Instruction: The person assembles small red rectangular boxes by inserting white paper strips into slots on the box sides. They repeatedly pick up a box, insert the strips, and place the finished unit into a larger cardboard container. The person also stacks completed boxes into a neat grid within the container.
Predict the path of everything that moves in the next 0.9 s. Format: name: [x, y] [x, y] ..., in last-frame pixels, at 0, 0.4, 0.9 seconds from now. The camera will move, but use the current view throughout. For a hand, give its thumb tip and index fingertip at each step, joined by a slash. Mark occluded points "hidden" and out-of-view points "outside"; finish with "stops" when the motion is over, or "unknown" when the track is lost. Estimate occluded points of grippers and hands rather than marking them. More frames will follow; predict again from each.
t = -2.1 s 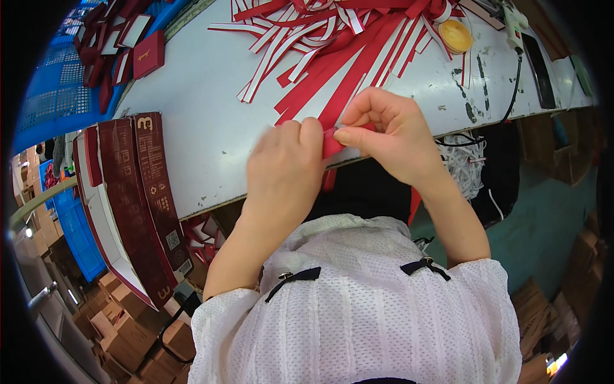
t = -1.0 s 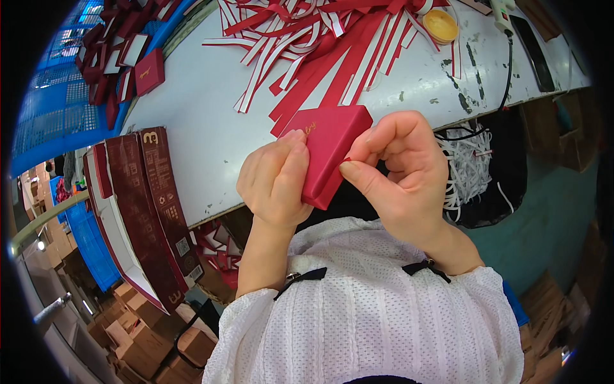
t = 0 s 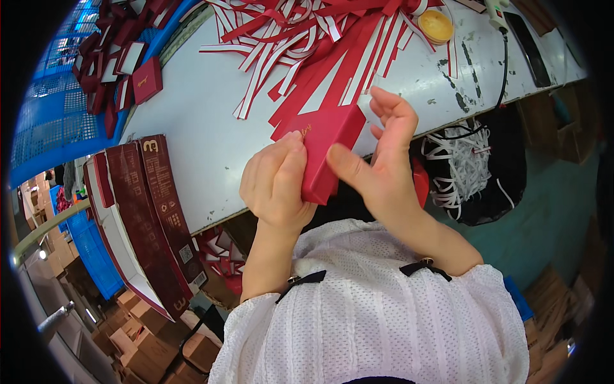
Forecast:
red jewelry box lid: [322, 146] [331, 152] [340, 159]
red ribbon strip: [332, 179] [343, 189] [350, 203]
left hand: [321, 152]/[301, 144] [327, 150]/[315, 121] [310, 144]/[304, 109]
right hand: [329, 154]/[373, 96] [373, 100]/[345, 100] [375, 94]/[347, 109]

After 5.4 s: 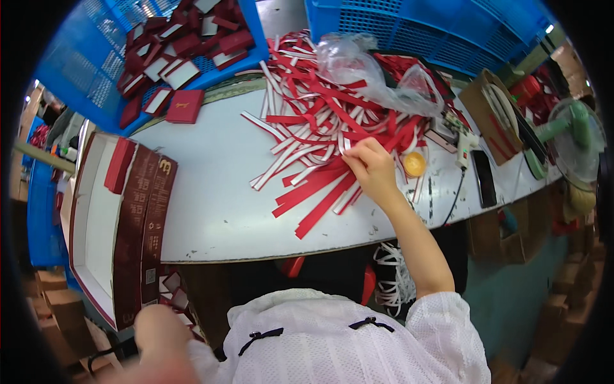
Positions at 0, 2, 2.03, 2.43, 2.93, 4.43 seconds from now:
red adhesive ribbon strip: [344, 146] [313, 214] [313, 215] [288, 218] [273, 216] [250, 200]
red ribbon strip with white backing: hidden hidden hidden hidden [265, 179] [239, 192]
left hand: outside/[125, 360] [243, 202]/[247, 205] [242, 203]/[246, 205] [229, 214]/[232, 214] [240, 220]/[238, 216] [240, 195]/[244, 191]
right hand: [346, 161]/[348, 155] [408, 217]/[408, 210] [410, 216]/[410, 208] [344, 203]/[344, 197] [275, 177]/[270, 169] [252, 193]/[253, 191]

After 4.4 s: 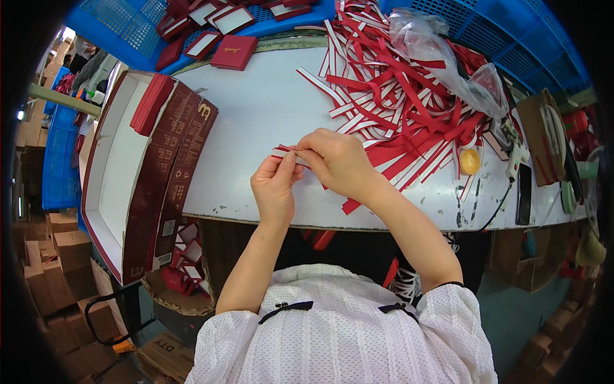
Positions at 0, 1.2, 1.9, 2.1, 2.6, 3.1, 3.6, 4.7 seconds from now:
red adhesive ribbon strip: [299, 160] [302, 178] [378, 224] [384, 207] [399, 214] [294, 232] [459, 259] hidden
red ribbon strip with white backing: [291, 150] [303, 162] hidden hidden hidden hidden hidden hidden
white backing paper strip: hidden hidden hidden hidden [433, 227] [453, 264] hidden hidden
left hand: [290, 153]/[294, 149] [215, 171]/[217, 174] [327, 191]/[333, 191] [378, 215]/[388, 214] [378, 212]/[381, 208] [199, 190]/[202, 178] [424, 248]/[439, 242] outside
right hand: [305, 153]/[306, 151] [374, 184]/[366, 172] [457, 253]/[458, 245] [394, 234]/[398, 215] [451, 232]/[448, 230] [465, 269]/[465, 265] [448, 264]/[447, 258] unknown

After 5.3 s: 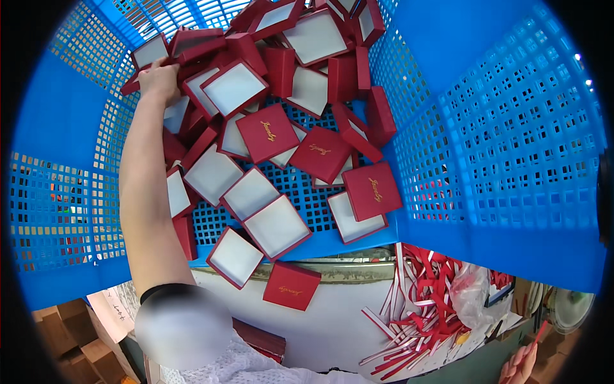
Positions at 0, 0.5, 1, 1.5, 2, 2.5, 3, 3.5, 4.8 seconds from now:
red adhesive ribbon strip: [539, 336] [536, 347] [541, 341] [520, 357] outside outside outside outside outside
pile of red box lids: [273, 115] [272, 147] [294, 158] [296, 161] [281, 190] [308, 275] stops
red jewelry box lid: hidden hidden hidden hidden hidden [300, 284] outside outside outside
left hand: [173, 86]/[178, 69] [259, 169]/[271, 162] [279, 7]/[269, 6] [259, 46]/[256, 50] [289, 164]/[283, 158] [288, 302]/[272, 286] outside outside outside
right hand: [537, 341]/[527, 348] [533, 354]/[526, 356] [543, 345]/[534, 348] [537, 343]/[527, 348] outside [444, 378]/[438, 378] outside outside outside

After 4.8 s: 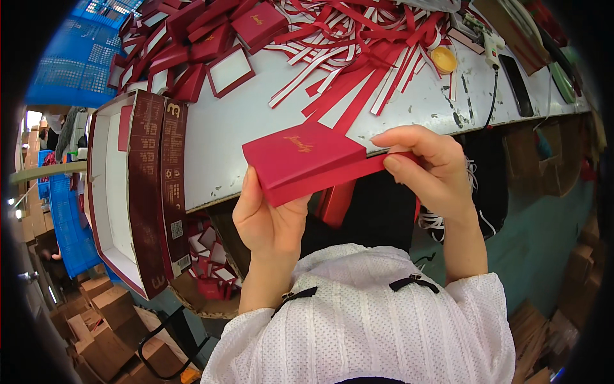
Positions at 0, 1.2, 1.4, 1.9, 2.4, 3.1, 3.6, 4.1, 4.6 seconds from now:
red adhesive ribbon strip: [341, 175] [331, 175] [326, 171] [342, 157] [339, 181] [368, 194] [357, 196] [351, 185] [333, 236]
red jewelry box lid: [305, 161] [317, 158] [317, 152] [322, 139] [329, 149] [350, 183] [339, 193] [332, 189] [321, 232]
left hand: [242, 173]/[260, 149] [250, 166]/[272, 143] [251, 165]/[281, 139] [262, 152]/[284, 131] [253, 169]/[280, 147] [317, 166]/[346, 154] [316, 168]/[337, 163] [304, 172]/[333, 162] [308, 227]/[312, 231]
right hand: [391, 163]/[381, 145] [376, 153]/[372, 138] [375, 151]/[369, 139] [400, 148]/[396, 133] [396, 151]/[389, 119] [372, 191]/[389, 158] [388, 157]/[414, 112] [350, 204]/[345, 197] [333, 225]/[336, 224]

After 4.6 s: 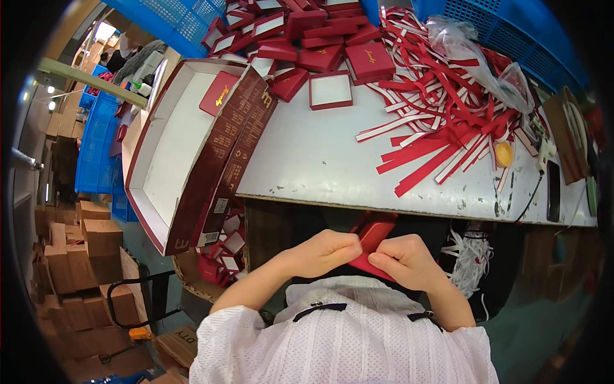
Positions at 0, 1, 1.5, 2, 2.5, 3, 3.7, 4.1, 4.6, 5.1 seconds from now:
red jewelry box lid: [219, 94] [217, 103] [231, 113] [226, 111] [220, 97] [225, 85] stops
red jewelry box lid: [370, 261] [192, 89] [192, 95] [198, 94] [208, 84] [212, 78] stops
maroon cardboard tray: [197, 154] [197, 154] [197, 154] [197, 154] [190, 145] [189, 143] [202, 151] stops
red adhesive ribbon strip: hidden hidden hidden hidden hidden hidden [373, 134] [371, 132] [392, 169] [430, 226]
white backing paper strip: hidden hidden hidden hidden hidden hidden hidden hidden [385, 162] [429, 225]
left hand: [355, 253]/[355, 258] [180, 89]/[194, 91] [172, 96]/[188, 96] [191, 93]/[204, 99] [195, 90]/[211, 94] [186, 80]/[210, 83] [367, 184]/[369, 174] [354, 150]/[354, 148] [375, 161]/[380, 170] [426, 226]/[424, 226]
right hand: [377, 259]/[380, 259] [230, 97]/[210, 80] [254, 113]/[232, 98] [248, 104]/[216, 90] [243, 118]/[237, 65] [231, 126]/[245, 60] [389, 128]/[388, 122] [387, 128]/[386, 127] [406, 173]/[402, 176] [439, 230]/[445, 230]

